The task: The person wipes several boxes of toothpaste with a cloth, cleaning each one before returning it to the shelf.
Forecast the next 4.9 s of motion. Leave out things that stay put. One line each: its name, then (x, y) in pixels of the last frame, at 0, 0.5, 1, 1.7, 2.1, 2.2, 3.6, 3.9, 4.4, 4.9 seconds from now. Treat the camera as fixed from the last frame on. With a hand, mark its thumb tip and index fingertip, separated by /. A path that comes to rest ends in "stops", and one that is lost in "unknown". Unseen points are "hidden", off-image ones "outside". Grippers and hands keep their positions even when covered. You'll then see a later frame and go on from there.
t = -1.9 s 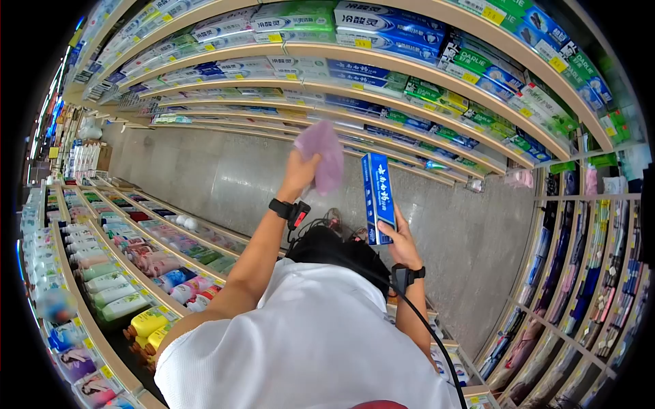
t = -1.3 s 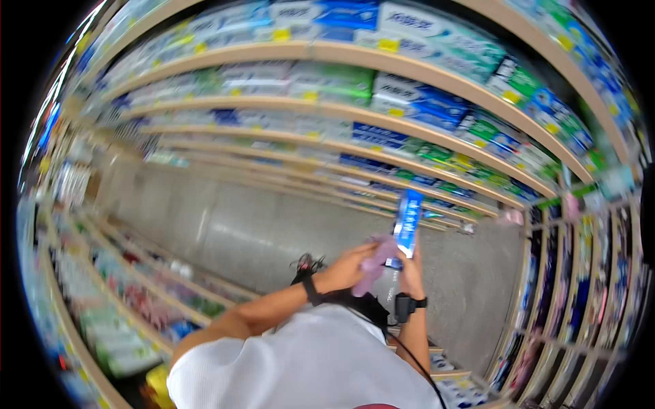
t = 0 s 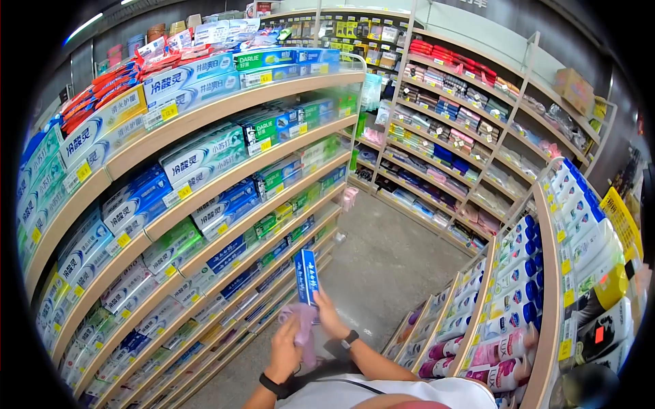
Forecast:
purple cloth: (303, 325) (314, 321) (301, 309) (290, 312) (278, 308) (295, 317) (268, 321) (296, 330) (285, 325) (264, 319)
blue toothpaste box: (307, 283) (308, 273) (298, 278) (288, 288) (284, 298) (290, 290) (288, 315) (286, 302) (287, 307) (295, 315)
left hand: (293, 333)/(295, 312) (305, 329)/(305, 310) (295, 316)/(291, 296) (287, 319)/(277, 299) (280, 324)/(273, 306) (292, 330)/(287, 310) (267, 324)/(257, 315) (289, 331)/(282, 321) (281, 320)/(278, 311) (261, 313)/(257, 307)
right hand: (311, 292)/(309, 281) (313, 283)/(310, 271) (306, 287)/(299, 276) (296, 294)/(288, 285) (293, 301)/(284, 293) (296, 294)/(289, 287) (296, 314)/(285, 306) (295, 306)/(286, 298) (296, 311)/(285, 298) (301, 318)/(287, 304)

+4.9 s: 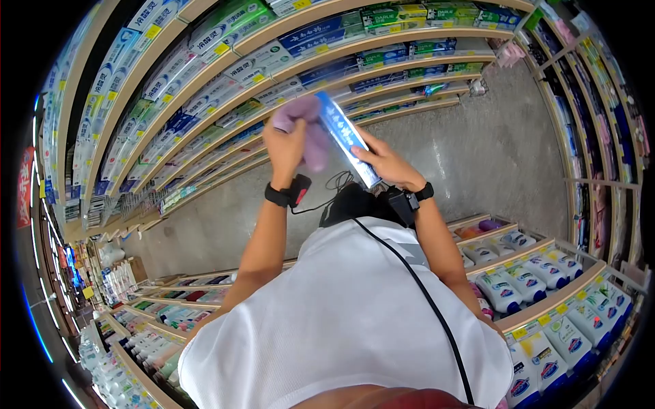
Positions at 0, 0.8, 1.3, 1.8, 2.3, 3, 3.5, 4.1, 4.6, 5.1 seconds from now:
purple cloth: (305, 127) (313, 126) (376, 167) (344, 180) (344, 169) (283, 118) (350, 156) (358, 172) (319, 129) (314, 118)
blue toothpaste box: (347, 139) (354, 150) (395, 119) (380, 123) (358, 122) (342, 142) (368, 124) (376, 117) (356, 136) (348, 142)
left hand: (305, 118)/(305, 109) (312, 120)/(305, 110) (371, 168)/(378, 150) (346, 182)/(360, 163) (352, 161)/(353, 142) (280, 106)/(270, 100) (346, 148)/(348, 137) (357, 166)/(360, 152) (323, 114)/(314, 107) (310, 109)/(304, 105)
right hand: (350, 148)/(347, 120) (359, 154)/(353, 129) (397, 122)/(396, 109) (386, 121)/(383, 111) (369, 126)/(365, 111) (356, 138)/(347, 125) (373, 121)/(366, 110) (388, 117)/(377, 109) (366, 132)/(357, 122) (355, 137)/(348, 125)

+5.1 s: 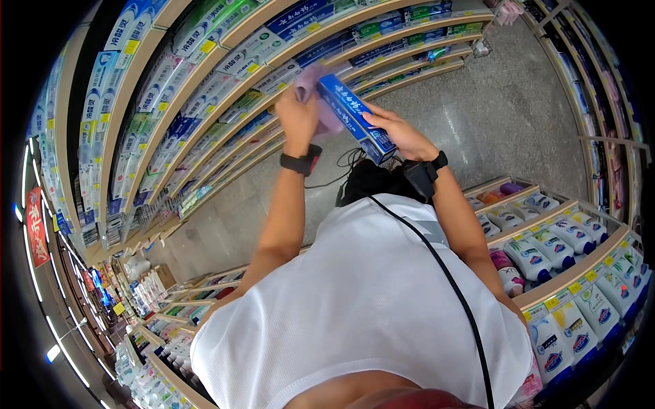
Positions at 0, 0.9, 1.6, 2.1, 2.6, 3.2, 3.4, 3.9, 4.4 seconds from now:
purple cloth: (316, 97) (384, 167) (377, 161) (374, 146) (285, 87) (372, 133) (374, 167) (369, 165) (360, 154)
blue toothpaste box: (356, 118) (386, 83) (381, 85) (369, 87) (360, 122) (382, 93) (398, 88) (402, 84) (397, 87)
left hand: (311, 89)/(304, 86) (386, 162)/(390, 150) (380, 158)/(387, 142) (372, 133)/(367, 119) (286, 75)/(274, 78) (364, 129)/(371, 112) (372, 156)/(383, 143) (371, 158)/(378, 148) (365, 146)/(369, 135)
right hand: (363, 110)/(353, 99) (400, 80)/(389, 72) (398, 82)/(382, 71) (382, 93)/(380, 71) (369, 115)/(360, 90) (386, 86)/(390, 73) (403, 80)/(404, 68) (409, 80)/(393, 79) (409, 78)/(391, 70)

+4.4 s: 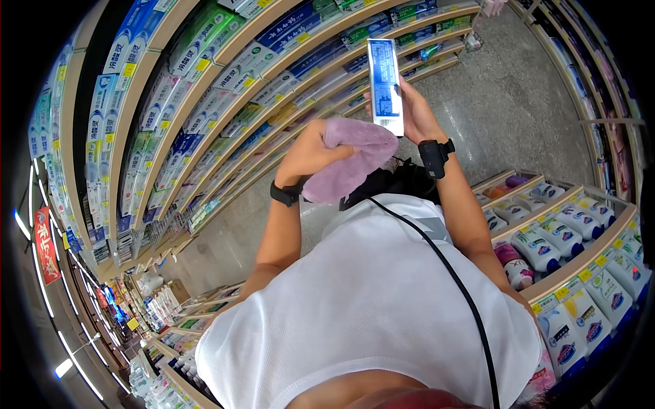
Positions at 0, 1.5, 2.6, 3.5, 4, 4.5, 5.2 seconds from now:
purple cloth: (353, 156) (352, 124) (363, 157) (334, 109) (389, 184) (352, 165) (292, 173)
blue toothpaste box: (386, 88) (369, 109) (387, 92) (374, 115) (408, 91) (380, 92) (315, 62)
left hand: (357, 148)/(361, 137) (349, 116)/(344, 110) (370, 149)/(369, 138) (332, 102)/(324, 100) (387, 182)/(389, 170) (351, 159)/(335, 157) (285, 169)/(281, 175)
right hand: (395, 78)/(379, 72) (367, 101)/(362, 88) (389, 87)/(377, 93) (379, 96)/(365, 108) (419, 78)/(403, 81) (377, 84)/(373, 89) (324, 64)/(314, 54)

